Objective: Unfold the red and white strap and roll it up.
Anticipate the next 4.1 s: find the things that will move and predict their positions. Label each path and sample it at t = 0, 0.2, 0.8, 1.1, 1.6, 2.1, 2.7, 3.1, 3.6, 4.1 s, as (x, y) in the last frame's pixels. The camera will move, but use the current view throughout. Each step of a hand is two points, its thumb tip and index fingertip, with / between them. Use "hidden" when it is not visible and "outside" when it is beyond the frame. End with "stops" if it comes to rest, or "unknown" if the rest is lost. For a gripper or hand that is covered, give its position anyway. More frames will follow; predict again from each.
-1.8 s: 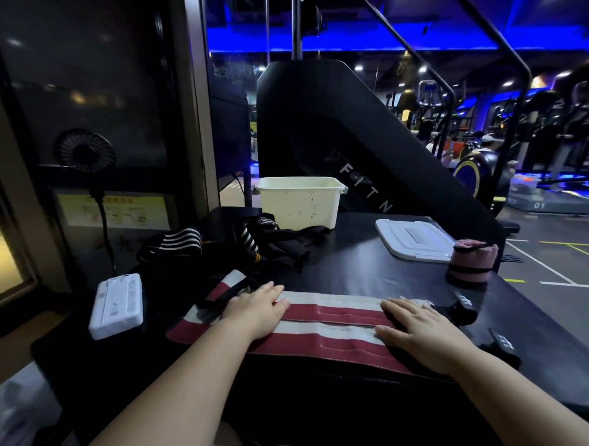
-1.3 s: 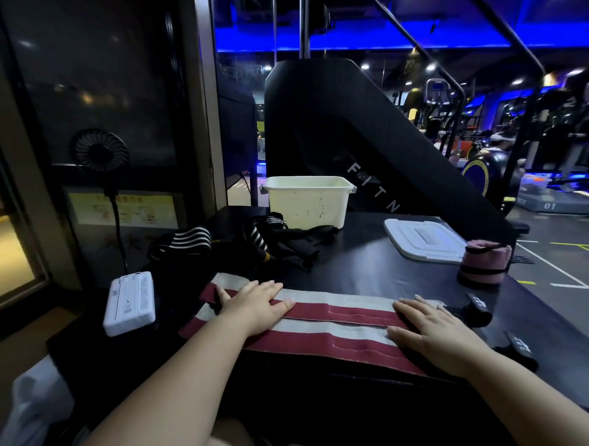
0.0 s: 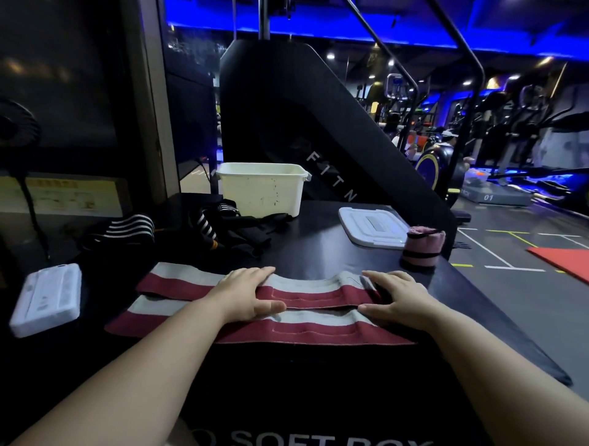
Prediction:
red and white strap: (283, 292) (284, 290) (289, 277) (288, 282) (286, 302) (282, 307) (296, 312) (275, 295) (278, 301) (280, 295)
left hand: (290, 306)/(274, 265) (285, 311)/(270, 264) (280, 284)/(275, 259) (280, 287)/(276, 267) (278, 299)/(282, 289) (280, 345)/(281, 276) (306, 344)/(305, 281) (354, 356)/(344, 305) (401, 355)/(395, 309) (402, 342)/(383, 308)
right hand: (357, 308)/(362, 271) (358, 312)/(361, 270) (356, 286)/(359, 264) (359, 283)/(358, 261) (366, 317)/(363, 290) (373, 341)/(363, 301) (377, 373)/(373, 315) (408, 365)/(384, 293) (420, 361)/(416, 321) (420, 338)/(412, 305)

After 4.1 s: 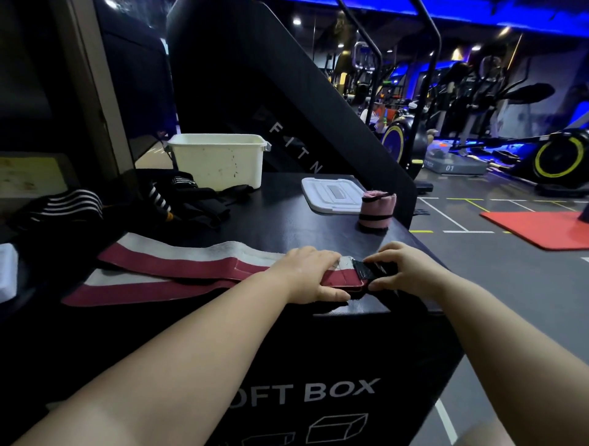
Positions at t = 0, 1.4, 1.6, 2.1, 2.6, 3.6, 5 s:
red and white strap: (235, 261) (245, 269) (239, 266) (237, 270) (234, 271) (232, 271) (225, 274)
left hand: (348, 293)/(334, 266) (251, 297)/(248, 239) (242, 295)/(237, 234) (232, 298)/(232, 243) (219, 297)/(227, 248) (210, 269)/(208, 238) (178, 253)/(146, 263)
right hand: (367, 290)/(362, 261) (298, 277)/(294, 270) (289, 275)/(262, 249) (254, 293)/(258, 249) (255, 294)/(256, 255) (248, 269)/(274, 268) (222, 279)/(225, 253)

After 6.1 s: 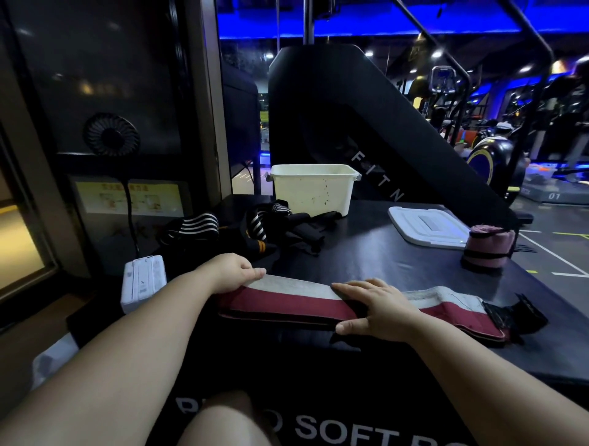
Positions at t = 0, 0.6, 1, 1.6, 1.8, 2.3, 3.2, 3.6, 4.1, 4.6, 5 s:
red and white strap: (339, 304) (337, 304) (338, 306) (336, 306) (335, 305) (334, 304) (352, 303) (352, 303) (350, 301) (352, 302) (355, 304)
left hand: (265, 270)/(241, 281) (265, 280)/(260, 274) (260, 277)/(256, 268) (256, 276)/(231, 272) (253, 274)/(233, 271) (241, 259)/(230, 248) (246, 266)/(235, 255) (230, 257)/(222, 249) (250, 258)/(250, 260) (244, 269)/(240, 272) (264, 318)/(263, 274)
right hand: (339, 328)/(330, 282) (339, 328)/(325, 287) (336, 330)/(326, 289) (336, 305)/(326, 290) (335, 307)/(326, 289) (334, 307)/(325, 287) (257, 315)/(261, 276) (260, 319)/(261, 279) (260, 316)/(261, 274) (260, 321)/(260, 278) (283, 331)/(276, 272)

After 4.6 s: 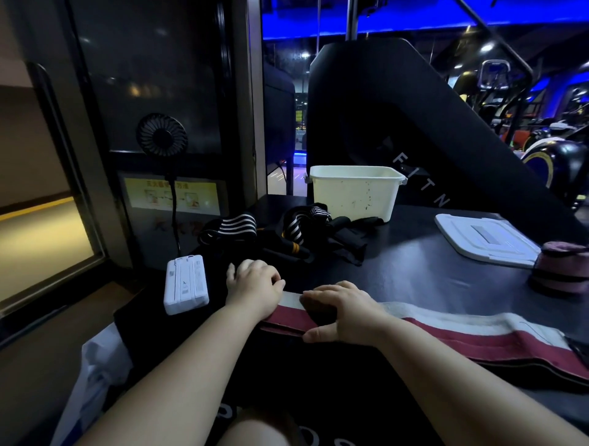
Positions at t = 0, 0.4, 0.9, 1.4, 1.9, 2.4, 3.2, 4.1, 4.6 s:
red and white strap: (403, 322) (408, 326) (401, 326) (405, 324) (389, 324) (406, 326) (398, 319) (396, 317) (391, 322)
left hand: (284, 276)/(279, 278) (305, 331)/(304, 282) (294, 322)/(297, 275) (297, 313)/(281, 284) (339, 341)/(334, 287) (356, 334)/(343, 283) (564, 369)/(529, 321) (547, 374)/(514, 314) (513, 366)/(483, 312)
right hand: (302, 334)/(301, 287) (327, 348)/(318, 282) (355, 347)/(346, 289) (352, 347)/(346, 290) (401, 359)/(381, 295) (439, 319)/(436, 282) (549, 340)/(564, 348) (557, 340)/(518, 317) (534, 352)/(522, 321)

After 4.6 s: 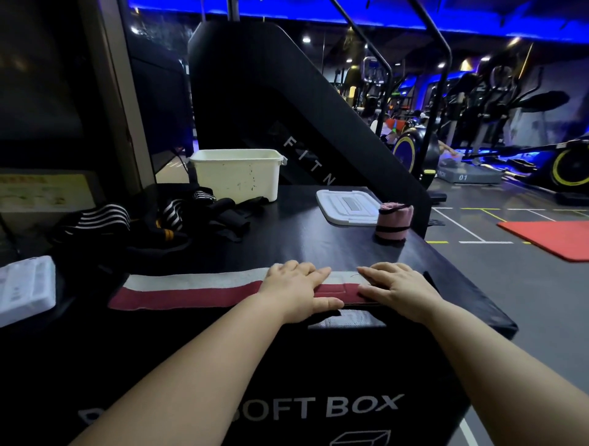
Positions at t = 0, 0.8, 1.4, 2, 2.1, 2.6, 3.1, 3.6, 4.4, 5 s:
red and white strap: (258, 286) (259, 286) (258, 289) (255, 289) (256, 290) (259, 289) (258, 288) (328, 284) (339, 280) (335, 274)
red and white strap: hidden hidden hidden hidden hidden hidden hidden (329, 305) (338, 307) (319, 288)
left hand: (342, 299)/(329, 263) (307, 299)/(293, 261) (259, 294)/(242, 266) (235, 294)/(216, 265) (235, 300)/(215, 266) (221, 304)/(200, 268) (225, 308)/(201, 269) (288, 293)/(270, 274) (320, 268)/(310, 254) (316, 255)/(310, 232)
right hand: (359, 286)/(357, 265) (320, 287)/(318, 265) (321, 288)/(317, 267) (326, 289)/(316, 267) (324, 289)/(317, 267) (321, 290)/(316, 267) (261, 291)/(264, 266) (333, 287)/(340, 276) (349, 267)/(362, 280) (340, 261)/(351, 272)

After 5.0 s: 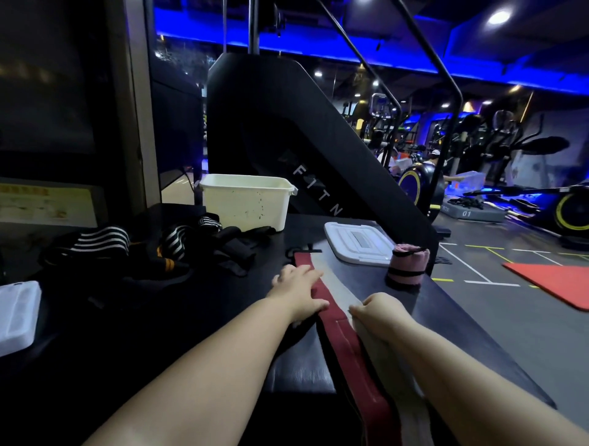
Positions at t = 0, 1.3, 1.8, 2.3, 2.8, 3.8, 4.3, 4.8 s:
red and white strap: (346, 322) (321, 292) (323, 289) (321, 291) (322, 304) (320, 303) (318, 299) (319, 296)
red and white strap: (328, 337) (306, 304) (304, 309) (300, 292) (300, 306) (298, 305) (297, 302) (296, 299)
left hand: (327, 299)/(321, 272) (301, 274)/(305, 271) (311, 285)/(315, 274) (313, 331)/(333, 322) (312, 387)/(336, 373) (336, 360)/(328, 353) (332, 362)/(323, 364) (340, 354)/(317, 373)
right hand: (353, 308)/(364, 322) (322, 269)/(334, 277) (334, 305)/(336, 292) (354, 356)/(349, 362) (356, 394)/(360, 385) (345, 390)/(344, 352) (339, 365)/(337, 357) (344, 381)/(339, 351)

